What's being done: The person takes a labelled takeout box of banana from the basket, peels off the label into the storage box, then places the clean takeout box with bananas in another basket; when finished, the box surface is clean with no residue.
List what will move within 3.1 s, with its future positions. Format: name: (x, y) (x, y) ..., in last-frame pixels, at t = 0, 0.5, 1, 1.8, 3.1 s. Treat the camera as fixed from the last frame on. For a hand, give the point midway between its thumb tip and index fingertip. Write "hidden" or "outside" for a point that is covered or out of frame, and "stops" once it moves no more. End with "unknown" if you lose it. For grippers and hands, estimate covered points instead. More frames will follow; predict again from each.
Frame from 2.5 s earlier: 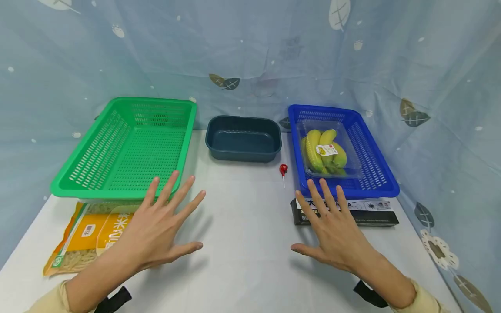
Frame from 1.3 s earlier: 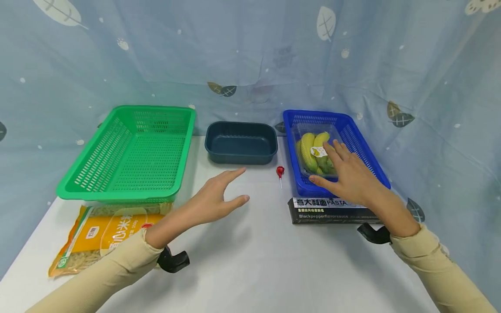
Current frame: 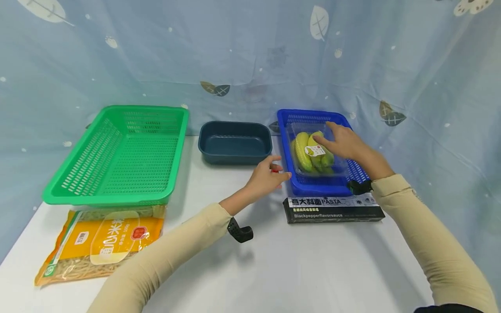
clear plastic box of bananas: (316, 150) (316, 150) (316, 149) (315, 150) (319, 120)
white banana label sticker: (315, 150) (315, 150) (315, 151) (313, 152) (316, 120)
left hand: (286, 165) (291, 167) (291, 167) (291, 167) (284, 145)
right hand: (321, 128) (324, 123) (328, 123) (328, 129) (345, 94)

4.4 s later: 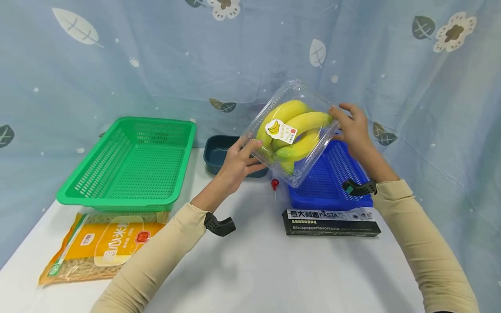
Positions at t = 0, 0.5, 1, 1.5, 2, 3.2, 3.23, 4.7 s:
clear plastic box of bananas: (293, 133) (280, 134) (265, 136) (252, 151) (246, 174) (237, 201) stops
white banana label sticker: (281, 131) (267, 130) (249, 130) (236, 144) (231, 164) (226, 189) stops
left hand: (253, 136) (236, 130) (219, 127) (204, 140) (202, 156) (205, 183) stops
right hand: (334, 106) (321, 123) (308, 136) (294, 157) (284, 183) (270, 200) (270, 200) (249, 180)

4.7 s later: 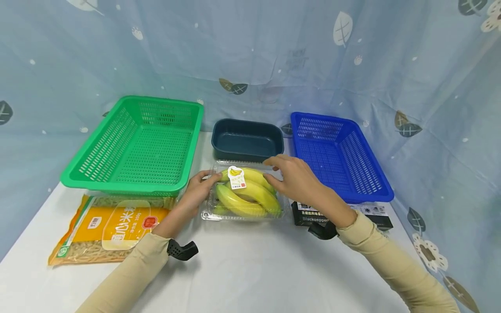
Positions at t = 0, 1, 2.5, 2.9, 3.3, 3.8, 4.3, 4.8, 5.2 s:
white banana label sticker: (236, 178) (236, 179) (239, 183) hidden hidden hidden (274, 154) (270, 144) (269, 141)
left hand: (214, 173) (214, 173) (215, 173) (213, 173) (212, 172) (226, 162) (220, 137) (218, 124) (219, 125)
right hand: (261, 172) (229, 169) (240, 181) (249, 186) (265, 193) (273, 173) (271, 147) (266, 138) (264, 134)

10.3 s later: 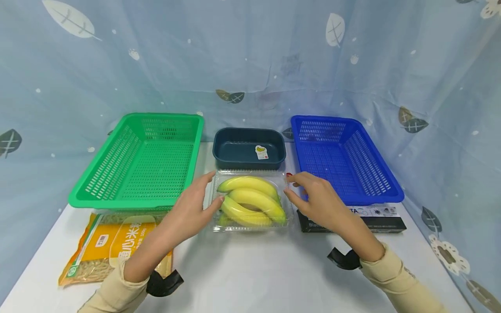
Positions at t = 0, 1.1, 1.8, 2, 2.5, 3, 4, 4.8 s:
clear plastic box of bananas: (250, 201) (249, 202) (252, 205) (254, 206) (262, 206) (265, 192) (222, 160) (180, 145)
left hand: (216, 185) (215, 179) (217, 185) (218, 189) (223, 198) (219, 195) (171, 175) (131, 166)
right hand: (285, 188) (287, 209) (288, 214) (292, 215) (309, 204) (311, 184) (267, 134) (221, 108)

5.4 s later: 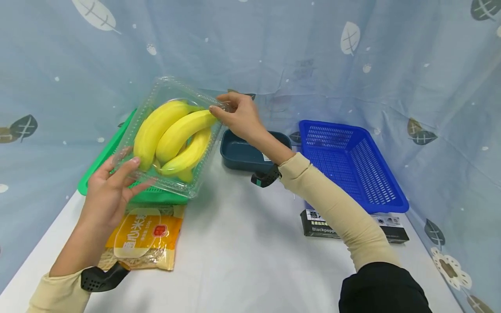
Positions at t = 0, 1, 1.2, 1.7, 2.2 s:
clear plastic box of bananas: (173, 137) (159, 140) (158, 140) (159, 142) (164, 144)
left hand: (128, 155) (107, 152) (108, 151) (119, 147) (124, 148)
right hand: (209, 102) (189, 109) (187, 110) (188, 116) (192, 115)

